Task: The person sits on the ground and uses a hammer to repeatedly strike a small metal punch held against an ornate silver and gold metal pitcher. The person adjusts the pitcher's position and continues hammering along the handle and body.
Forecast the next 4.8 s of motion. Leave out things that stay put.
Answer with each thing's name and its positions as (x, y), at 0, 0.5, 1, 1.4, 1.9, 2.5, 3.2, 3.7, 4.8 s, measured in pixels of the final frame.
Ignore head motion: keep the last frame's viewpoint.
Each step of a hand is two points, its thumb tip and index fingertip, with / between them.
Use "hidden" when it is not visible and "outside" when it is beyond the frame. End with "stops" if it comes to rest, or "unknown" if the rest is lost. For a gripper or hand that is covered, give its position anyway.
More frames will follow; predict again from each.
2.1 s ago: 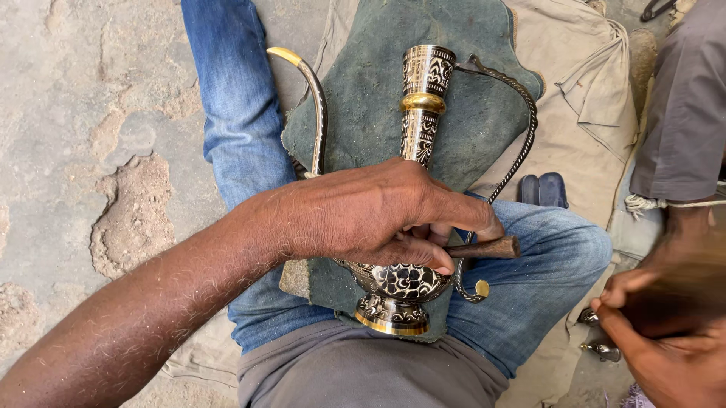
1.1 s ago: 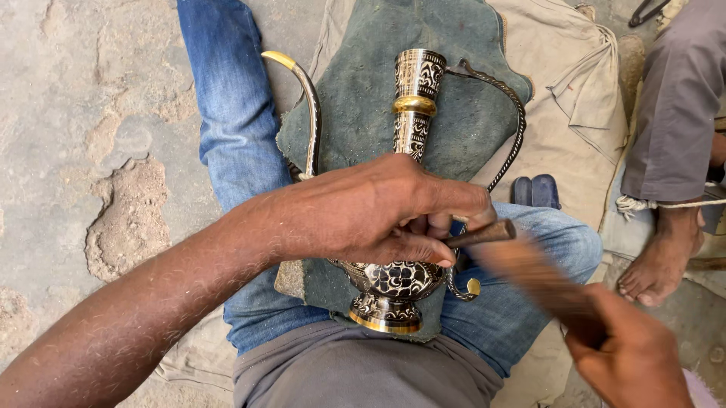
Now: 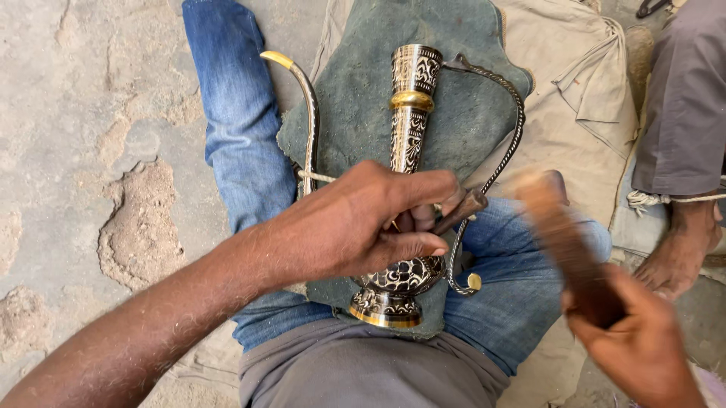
wooden stick mallet: (573, 255) (697, 287) (614, 259) (689, 221) (669, 216) (552, 213) (508, 170) (457, 151) (528, 182)
small metal punch: (458, 213) (463, 213) (443, 201) (451, 208) (430, 190) (364, 207) (369, 210) (373, 210) (387, 219)
left hand: (443, 257)/(440, 216) (445, 255)/(449, 212) (435, 244)/(446, 196) (436, 245)/(450, 192) (427, 232)/(426, 188) (387, 235)/(355, 223) (385, 231)/(362, 212) (391, 241)/(372, 216) (397, 254)/(389, 205)
right hand: (572, 318)/(575, 281) (635, 280)/(664, 267) (599, 320)/(603, 289) (619, 257)/(630, 234) (636, 202)/(649, 153) (604, 271)/(611, 239) (611, 162)/(579, 125) (578, 194)/(553, 147) (622, 219)/(596, 201)

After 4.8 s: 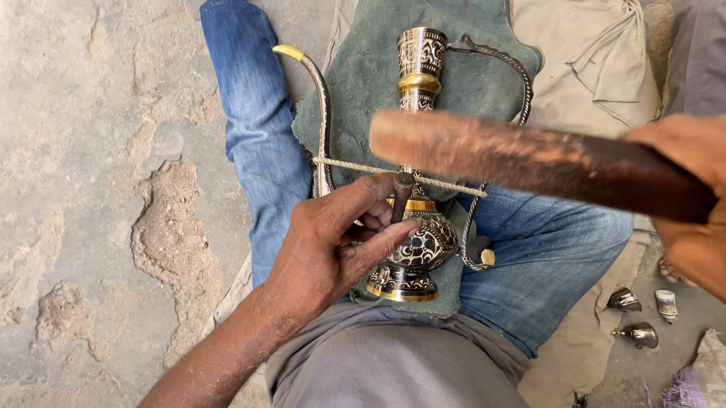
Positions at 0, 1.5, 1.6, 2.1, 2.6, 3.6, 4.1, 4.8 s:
wooden stick mallet: (544, 164) (584, 205) (605, 187) (624, 144) (642, 105) hidden hidden (492, 255)
small metal punch: (400, 201) (418, 213) (392, 190) (430, 185) (427, 186) hidden hidden (345, 182)
left hand: (411, 235)/(402, 187) (417, 236)/(416, 196) (412, 223)/(404, 192) (428, 222)/(435, 161) (426, 221)/(432, 160) (379, 189)/(376, 169) (283, 205)/(278, 193) (363, 211)/(357, 203)
right hand: (645, 197)/(617, 180) (636, 257)/(640, 250) (636, 265)/(630, 263) (638, 244)/(652, 245) (635, 228)/(645, 247) unknown

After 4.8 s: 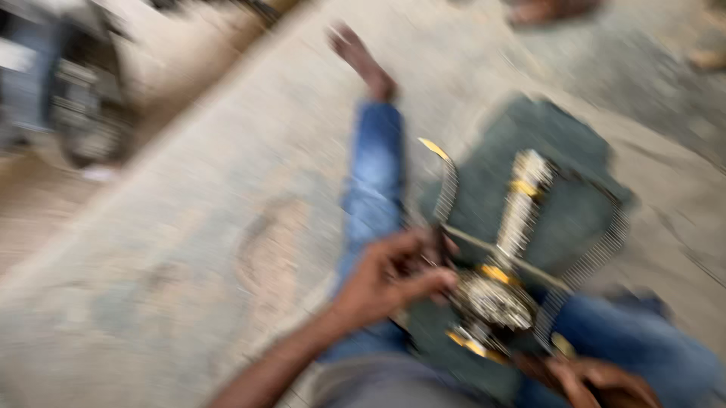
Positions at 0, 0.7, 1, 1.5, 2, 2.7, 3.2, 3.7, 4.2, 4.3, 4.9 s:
wooden stick mallet: (556, 377) outside (691, 324) outside (681, 244) outside (686, 223) (656, 282) (634, 256) (634, 203) (618, 227)
small metal punch: (439, 249) (524, 274) (521, 282) (495, 261) (492, 266) (529, 283) (484, 276) (483, 283) (482, 275) stops
left hand: (448, 278)/(443, 271) (512, 306)/(534, 257) (506, 310)/(532, 262) (497, 300)/(505, 264) (492, 303)/(490, 265) (523, 316)/(527, 268) (504, 306)/(474, 284) (501, 306)/(476, 277) (500, 302)/(483, 265) stops
right hand: (595, 369)/(592, 353) outside outside outside outside outside outside (696, 285)/(687, 240) (703, 274)/(676, 222) (706, 269)/(676, 217) (704, 269)/(667, 211)

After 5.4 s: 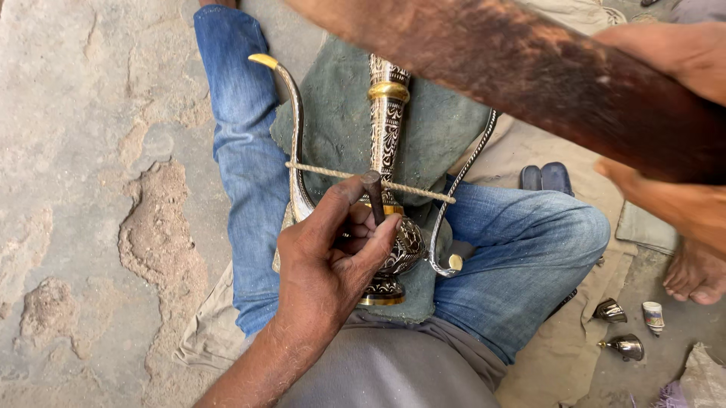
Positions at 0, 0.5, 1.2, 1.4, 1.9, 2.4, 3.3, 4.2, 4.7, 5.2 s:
wooden stick mallet: (556, 79) (543, 167) (665, 102) (706, 80) (506, 158) (533, 180) (557, 183) (542, 263) (657, 324) (607, 358)
small metal punch: (375, 199) (377, 207) (369, 199) (370, 203) (389, 204) (400, 210) (434, 213) (444, 206) (491, 260) (488, 273)
left hand: (393, 223)/(372, 190) (393, 225)/(372, 186) (392, 222)/(368, 201) (395, 226)/(371, 199) (405, 234)/(387, 206) (410, 238)/(398, 197) (429, 248)/(447, 201) (423, 241)/(450, 199) (456, 283)/(512, 251) (450, 292)/(516, 260)
right hand: (581, 153)/(568, 95) (586, 166)/(591, 113) (594, 141)/(627, 94) (609, 166)/(651, 130) (577, 194)/(575, 158) (600, 197)/(602, 168) (607, 236)/(608, 207) (506, 303)/(517, 271) (566, 355)/(591, 332) (596, 391)/(620, 384)

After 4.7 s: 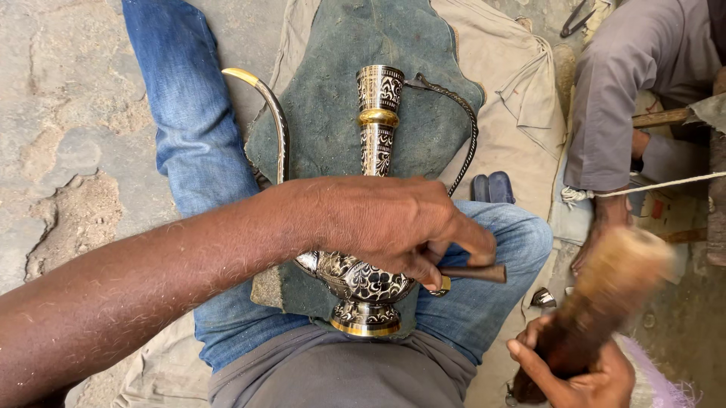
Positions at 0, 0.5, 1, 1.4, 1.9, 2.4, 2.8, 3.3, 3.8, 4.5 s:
wooden stick mallet: (590, 312) (552, 343) (590, 354) (550, 363) (577, 375) (638, 405) (541, 378) (554, 370) outside (548, 304)
small metal punch: (470, 272) (469, 286) (470, 292) (469, 299) (467, 303) (474, 308) (467, 312) (465, 314) (458, 325) (452, 245)
left hand: (440, 297)/(487, 263) (437, 307)/(492, 272) (432, 314)/(479, 290) (431, 316)/(487, 293) (430, 320)/(488, 300) (432, 322)/(493, 303) (429, 324)/(494, 308) (425, 328)/(488, 311) (420, 331)/(478, 328) (436, 277)/(455, 244)
right hand: (521, 346)/(540, 324) (544, 373)/(563, 365) (531, 364)/(555, 359) (531, 375)/(553, 359) (538, 372)/(564, 364) (554, 371)/(574, 383) (542, 379)/(565, 367) (498, 394)/(518, 377) (527, 383)/(547, 371) (503, 343)/(519, 315)

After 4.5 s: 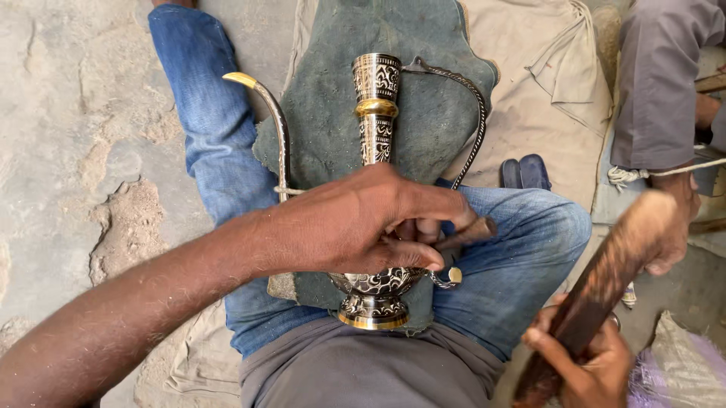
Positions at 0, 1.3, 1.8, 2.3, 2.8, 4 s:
wooden stick mallet: (590, 297) (619, 227) (669, 173) (609, 288) (586, 171) (433, 167)
small metal punch: (463, 237) (407, 236) (420, 240) (356, 223) stops
left hand: (446, 271)/(467, 236) (411, 273)/(394, 241) (413, 273)/(424, 234) (380, 266)/(371, 239) (378, 246)/(350, 221) (374, 252)/(351, 211)
right hand: (538, 338)/(557, 309) (588, 280)/(600, 258) (579, 251)/(586, 216) (557, 284)/(588, 265) (552, 250)/(562, 219) (556, 216)/(525, 154)

